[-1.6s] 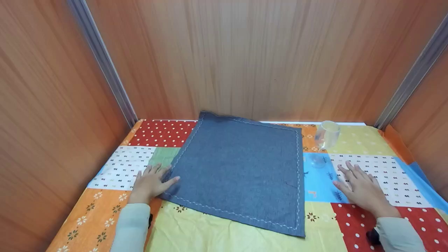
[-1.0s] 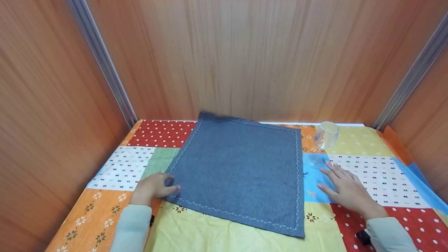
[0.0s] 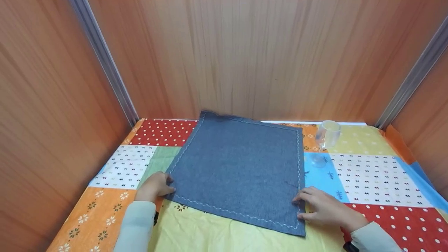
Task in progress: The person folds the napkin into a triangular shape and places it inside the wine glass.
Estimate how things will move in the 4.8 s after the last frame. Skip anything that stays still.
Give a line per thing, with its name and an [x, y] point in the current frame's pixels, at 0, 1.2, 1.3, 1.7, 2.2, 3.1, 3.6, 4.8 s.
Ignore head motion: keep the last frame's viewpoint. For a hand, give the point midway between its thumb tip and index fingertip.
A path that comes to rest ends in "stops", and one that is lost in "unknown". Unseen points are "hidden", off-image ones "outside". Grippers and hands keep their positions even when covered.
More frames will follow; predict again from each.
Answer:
gray-blue cloth napkin: [242, 169] [242, 166] [242, 166] [240, 163] stops
left hand: [170, 187] [170, 187] [169, 187] [169, 187] [170, 187] [169, 187] [169, 187] [177, 179]
right hand: [292, 211] [286, 196] [283, 186] [269, 170] [258, 159] [272, 164] [264, 154] [282, 165]

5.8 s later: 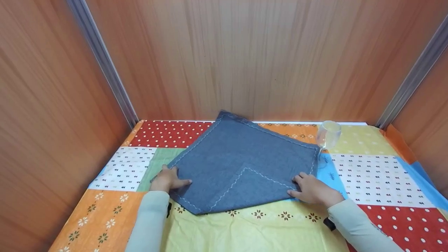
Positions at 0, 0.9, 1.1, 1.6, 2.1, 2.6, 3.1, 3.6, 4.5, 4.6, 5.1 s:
gray-blue cloth napkin: [239, 167] [242, 171] [242, 172] [244, 173] [244, 174] [244, 174] [244, 167] [244, 167] [245, 167] [245, 168] [249, 173]
right hand: [286, 187] [286, 200] [286, 203] [285, 205] [270, 192] [258, 184] [254, 158] [258, 164] [266, 169] [267, 169] [272, 174]

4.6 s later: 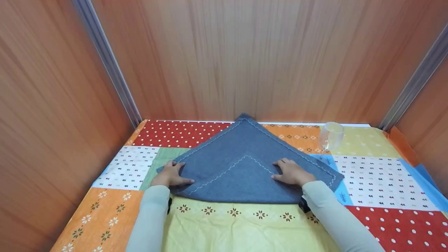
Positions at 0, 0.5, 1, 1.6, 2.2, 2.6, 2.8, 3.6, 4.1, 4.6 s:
gray-blue cloth napkin: [247, 169] [251, 173] [254, 177] [259, 182] [262, 185] [266, 188] stops
left hand: [185, 172] [189, 176] [192, 180] [195, 184] [199, 188] [201, 192] [200, 191] [180, 195] stops
right hand: [269, 170] [274, 175] [278, 179] unknown

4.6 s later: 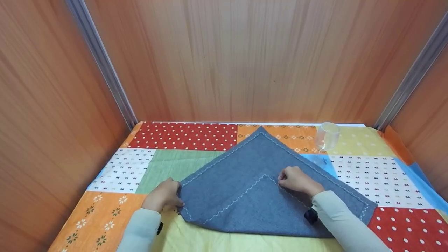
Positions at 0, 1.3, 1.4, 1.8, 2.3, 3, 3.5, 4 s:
gray-blue cloth napkin: [265, 190] [265, 181] [265, 181] [265, 179] [264, 179] [265, 187] [265, 190] [265, 191]
left hand: [178, 199] [176, 197] [176, 197] [179, 193] [179, 195] [175, 203] [174, 206] [175, 210]
right hand: [275, 181] [278, 160] [278, 159] [280, 158] [280, 162] [282, 169] [284, 173] [287, 176]

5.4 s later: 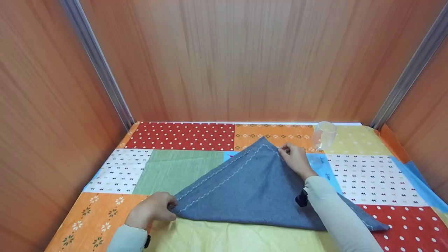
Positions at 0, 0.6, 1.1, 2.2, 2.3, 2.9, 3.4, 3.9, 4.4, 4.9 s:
left hand: [171, 214] [174, 196] [174, 195] [174, 197] [174, 197] [186, 194] [221, 205] [247, 214] [255, 215] [255, 214]
right hand: [276, 150] [281, 140] [289, 158] [289, 158] [290, 159] [293, 165] stops

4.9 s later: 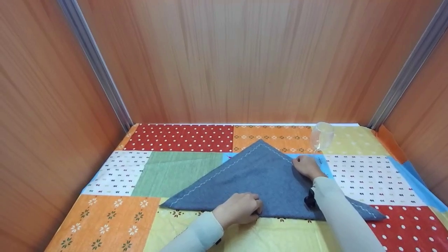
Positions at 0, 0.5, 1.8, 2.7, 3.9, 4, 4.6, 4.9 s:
gray-blue cloth napkin: [263, 186] [263, 182] [263, 169] [262, 163] stops
left hand: [254, 215] [252, 209] [237, 185] [227, 166] [232, 168] [239, 174] [254, 185] [249, 184]

